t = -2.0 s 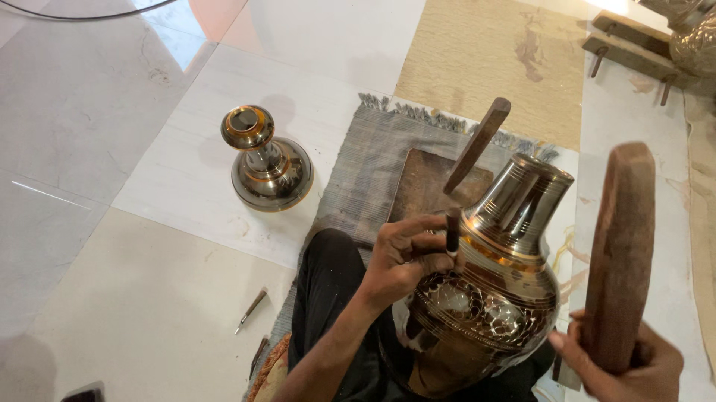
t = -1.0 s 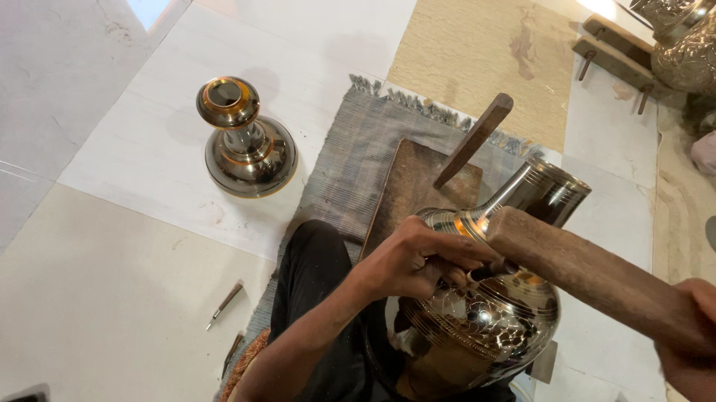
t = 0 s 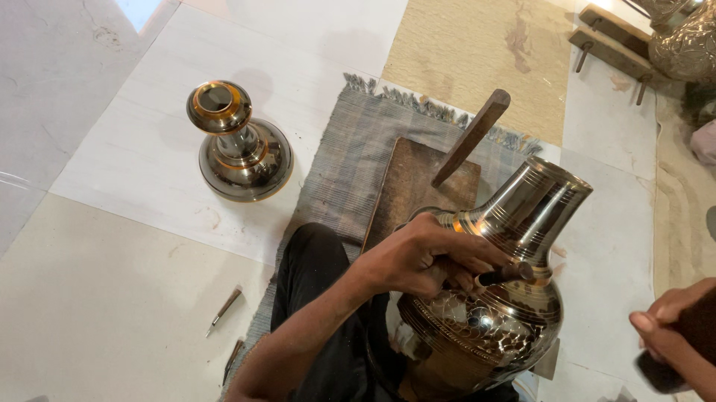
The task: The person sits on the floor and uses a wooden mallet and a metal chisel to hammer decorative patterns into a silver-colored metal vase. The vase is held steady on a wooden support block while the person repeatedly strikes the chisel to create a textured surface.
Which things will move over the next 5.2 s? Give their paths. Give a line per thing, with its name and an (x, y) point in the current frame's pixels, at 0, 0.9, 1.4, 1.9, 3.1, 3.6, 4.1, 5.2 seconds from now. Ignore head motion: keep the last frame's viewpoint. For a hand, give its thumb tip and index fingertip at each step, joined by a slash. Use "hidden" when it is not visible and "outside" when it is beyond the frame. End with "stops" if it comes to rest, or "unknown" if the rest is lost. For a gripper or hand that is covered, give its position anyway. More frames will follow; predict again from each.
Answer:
long wooden mallet: (691, 341) (708, 349) (650, 330) (634, 323) (672, 259) (634, 275) (630, 269) (626, 253)
dark-handled metal chisel: (501, 275) (512, 285) (516, 293) (515, 292) (501, 262) (500, 261) (499, 263) (484, 258)
left hand: (454, 273)/(501, 262) (457, 283)/(512, 265) (459, 278)/(516, 271) (468, 277)/(522, 270) (456, 264)/(505, 245) (463, 272)/(503, 244) (461, 268)/(502, 245) (443, 252)/(492, 243)
right hand: (633, 313)/(654, 322) (654, 334)/(670, 343) (643, 344)/(661, 345) (629, 351)/(647, 345) (636, 325)/(655, 319) (632, 333)/(647, 322) (639, 330)/(648, 314) (633, 311)/(647, 297)

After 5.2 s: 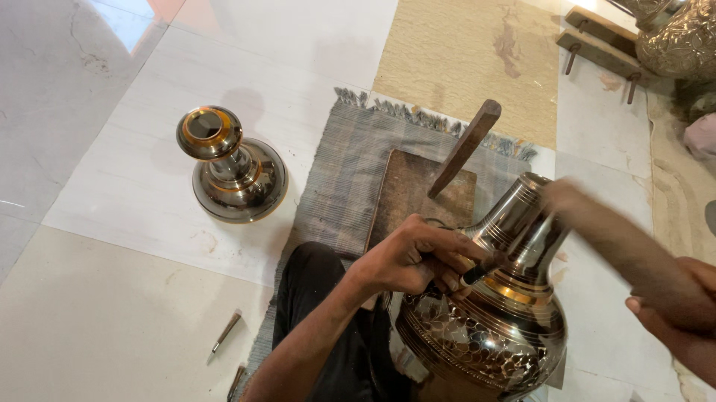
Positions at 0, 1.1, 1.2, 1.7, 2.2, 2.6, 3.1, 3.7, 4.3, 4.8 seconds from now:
long wooden mallet: (626, 255) (598, 297) (593, 298) (587, 339) (507, 282) (475, 268) (462, 268) (452, 258) (447, 251) (495, 302)
dark-handled metal chisel: (481, 269) (475, 275) (463, 260) (444, 296) (461, 303) (454, 302) (449, 301) (455, 303) (463, 303) (465, 308)
left hand: (439, 263)/(487, 255) (438, 263)/(478, 260) (442, 254)/(472, 246) (452, 313)/(458, 288) (459, 315)/(473, 292) (446, 317)/(469, 294) (435, 319)/(458, 288) (436, 317)/(463, 293) (447, 311)/(469, 291) (445, 300)/(460, 289)
right hand: (636, 313)/(649, 299) (626, 341)/(632, 320) (633, 337)/(640, 321) (545, 381)/(547, 372) (606, 368)/(597, 293) (619, 342)/(586, 280) (612, 351)/(585, 296) (614, 352)/(588, 299) (611, 354)/(588, 302) (613, 358)/(590, 283)

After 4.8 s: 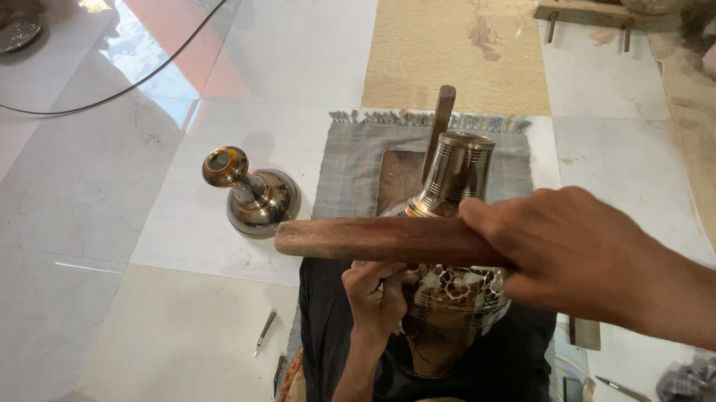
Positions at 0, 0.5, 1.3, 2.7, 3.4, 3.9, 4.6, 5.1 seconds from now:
long wooden mallet: (397, 240) (405, 233) (418, 206) (441, 252) (474, 273) (521, 292) (510, 292) (509, 306)
left hand: (399, 261)/(403, 247) (403, 261)/(407, 248) (402, 264)/(415, 252) (394, 269)/(410, 262) (405, 290)/(410, 276) (399, 287)/(400, 281) (415, 280)/(424, 277) (403, 286)/(424, 277)
right hand: (504, 264)/(474, 207) (529, 273)/(510, 239) (529, 282)/(515, 248) (548, 306)/(529, 263) (563, 318)/(547, 281) (581, 327)/(573, 293) (589, 329)/(592, 291) (590, 337)/(589, 306)

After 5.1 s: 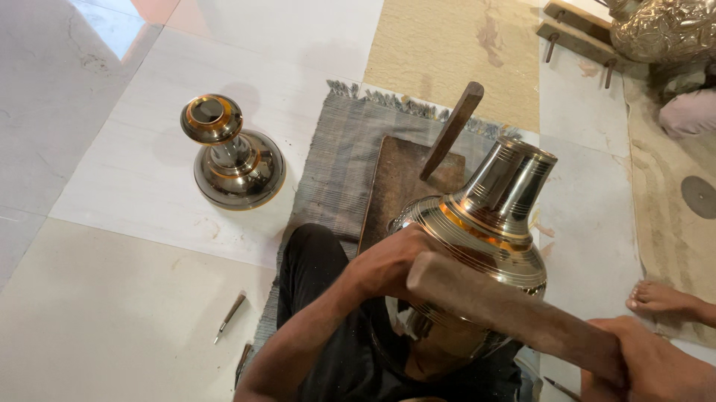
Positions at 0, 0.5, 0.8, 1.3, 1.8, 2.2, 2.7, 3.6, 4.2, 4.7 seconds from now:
long wooden mallet: (517, 315) (521, 263) (532, 201) (468, 252) (470, 248) (462, 254) (461, 253) (473, 267) (480, 204) (434, 150)
dark-handled metal chisel: hidden (466, 265) (457, 264) hidden hidden hidden hidden hidden (442, 242) (433, 241)
large engraved silver vase: (468, 255) (468, 255) (468, 255) (468, 255) (468, 255) (468, 255) (468, 255) (468, 255) (483, 262) (493, 259)
left hand: (431, 284)/(462, 279) (438, 267)/(463, 248) (430, 263)/(451, 252) (426, 264)/(450, 256) (417, 262)/(444, 255) (404, 271)/(412, 263) (395, 279)/(400, 255) (411, 252)/(410, 235) (446, 246)/(451, 221) (439, 253)/(441, 235)
right hand: (594, 353)/(598, 326) (552, 356)/(566, 322) (568, 302)/(579, 275) (567, 300)/(564, 265) (562, 310)/(553, 271) (556, 310)/(545, 269) (551, 305)/(553, 268) (570, 318)/(554, 285) (520, 283)/(522, 247) (543, 244)/(531, 215)

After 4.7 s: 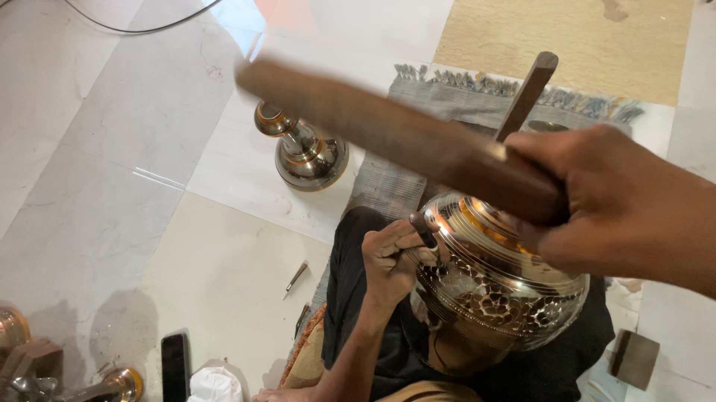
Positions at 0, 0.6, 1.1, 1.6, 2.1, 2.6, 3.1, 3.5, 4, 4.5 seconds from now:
long wooden mallet: (403, 140) (419, 200) (433, 215) (442, 154) (423, 154) (411, 147) (416, 159) (421, 178) (436, 158) (450, 161)
dark-handled metal chisel: (424, 231) (426, 241) (429, 245) (431, 229) (431, 229) (430, 224) (426, 216) (427, 224) (422, 213) (415, 208)
left hand: (433, 244)/(430, 226) (435, 247)/(435, 236) (435, 243)/(437, 237) (433, 244)/(437, 217) (434, 239)/(439, 219) (438, 240)/(432, 217) (426, 229)/(419, 200) (424, 232)/(422, 207) (417, 225)/(412, 197) (417, 226)/(410, 196)
right hand: (530, 243)/(521, 208) (532, 244)/(519, 205) (561, 250)/(541, 216) (561, 232)/(538, 196) (540, 241)/(518, 196) (555, 236)/(536, 197) (541, 215)/(525, 175) (553, 226)/(522, 178) (559, 221)/(525, 174) (550, 220)/(530, 176)

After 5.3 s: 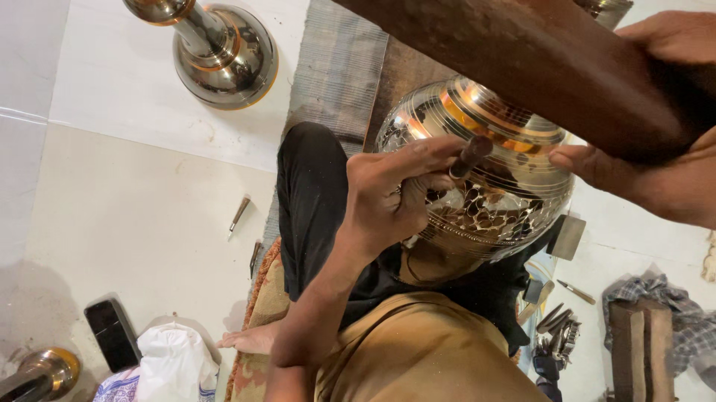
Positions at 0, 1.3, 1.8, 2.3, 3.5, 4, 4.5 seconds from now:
long wooden mallet: (537, 61) (494, 128) (493, 82) (512, 83) (540, 81) (607, 222) (668, 244)
dark-handled metal chisel: (470, 159) (464, 174) (477, 159) (472, 162) (438, 119) (518, 205) (501, 195)
left hand: (427, 163)/(452, 134) (425, 162)/(460, 150) (418, 165)/(462, 146) (418, 160)/(459, 137) (431, 155)/(446, 108) (451, 192)/(514, 178) (449, 194)/(517, 169)
right hand: (553, 150)/(575, 68) (632, 204)/(631, 152) (633, 204)/(631, 162) (648, 216)/(629, 171) (606, 211)/(622, 178) (561, 290)/(589, 282) (705, 285)/outside

